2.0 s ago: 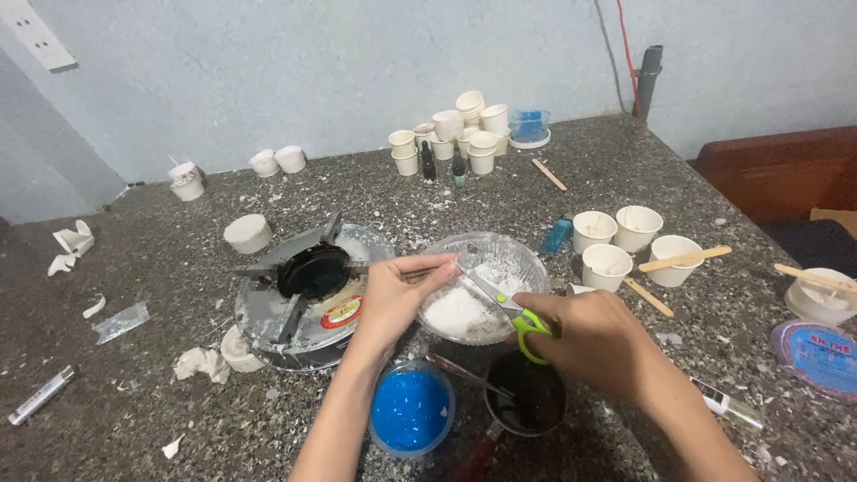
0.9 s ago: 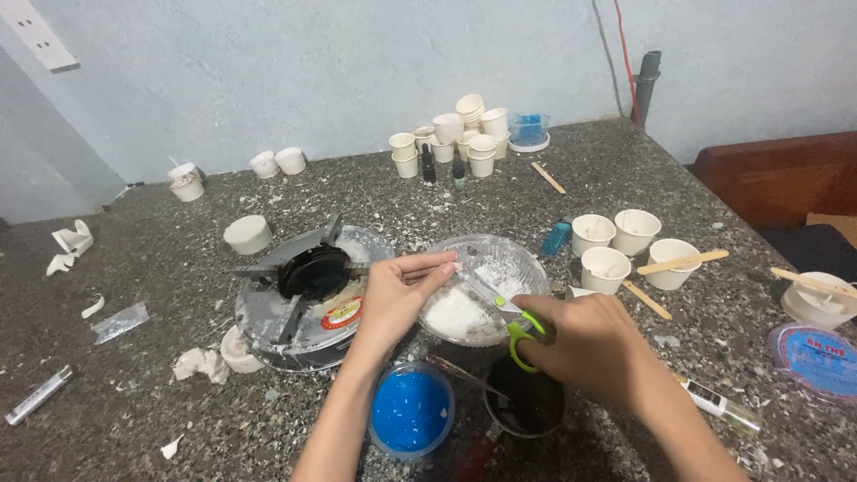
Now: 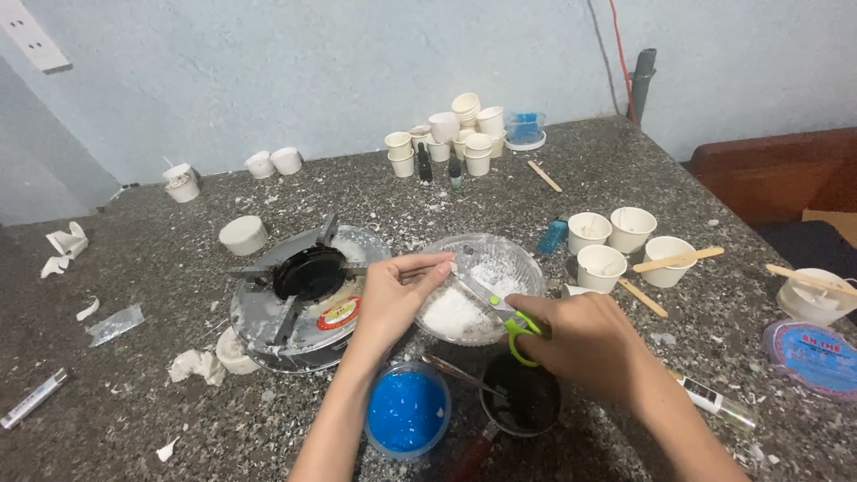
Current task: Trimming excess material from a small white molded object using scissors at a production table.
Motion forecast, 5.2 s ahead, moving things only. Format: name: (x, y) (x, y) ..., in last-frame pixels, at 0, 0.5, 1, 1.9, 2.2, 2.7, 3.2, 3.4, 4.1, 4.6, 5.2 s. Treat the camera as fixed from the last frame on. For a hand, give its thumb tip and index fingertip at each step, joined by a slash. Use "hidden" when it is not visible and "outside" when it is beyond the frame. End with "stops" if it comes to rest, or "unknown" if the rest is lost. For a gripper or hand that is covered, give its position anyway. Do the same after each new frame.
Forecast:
small white molded piece: (451, 265) (447, 260) (453, 262) (455, 265) (455, 266) (457, 267) (460, 268) (459, 269) (457, 267) (461, 271) (466, 275)
left hand: (451, 269)/(454, 255) (446, 264)/(447, 252) (454, 269)/(455, 254) (456, 272)/(457, 258) (455, 274)/(456, 258) (458, 275)/(459, 260) (462, 279)/(465, 255) (460, 277)/(465, 256) (458, 277)/(461, 257) (462, 282)/(466, 263) (466, 278)/(470, 266)
right hand: (522, 335)/(517, 321) (521, 332)/(516, 324) (515, 334)/(512, 303) (518, 336)/(511, 312) (523, 332)/(511, 301) (519, 338)/(512, 314) (517, 336)/(511, 317) (516, 336)/(511, 304) (518, 336)/(507, 308) (520, 336)/(512, 313) (529, 337)/(517, 317)

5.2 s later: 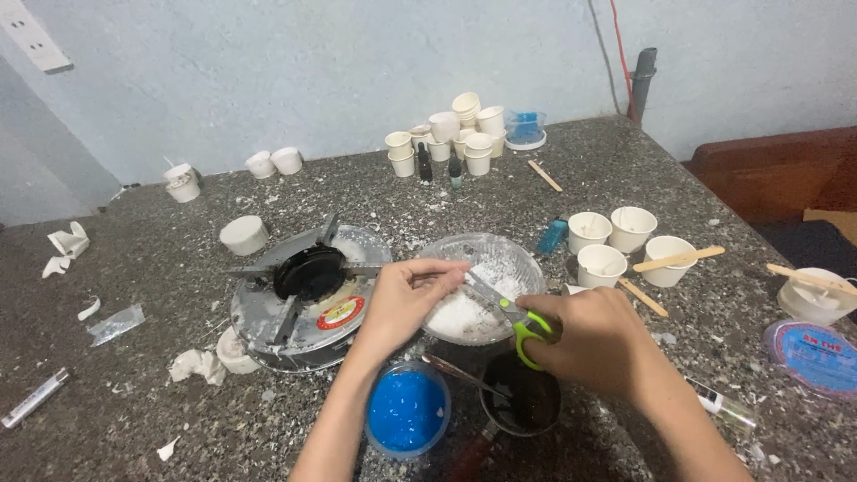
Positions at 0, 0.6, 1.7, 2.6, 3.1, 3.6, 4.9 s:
green-handled scissors: (512, 309) (508, 308) (507, 303) (502, 295) stops
small white molded piece: (466, 274) (457, 268) (451, 256) stops
left hand: (466, 278)/(470, 265) (456, 272)/(460, 258) (450, 264)/(451, 250) (452, 265)/(455, 248) (445, 258)/(447, 242) (447, 263)/(447, 256) (446, 266)/(448, 249)
right hand: (530, 337)/(518, 316) (526, 332)/(512, 310) (523, 333)/(517, 296) (515, 329)/(508, 288) (522, 327)/(508, 287) (520, 330)/(506, 292) (511, 332)/(507, 295)

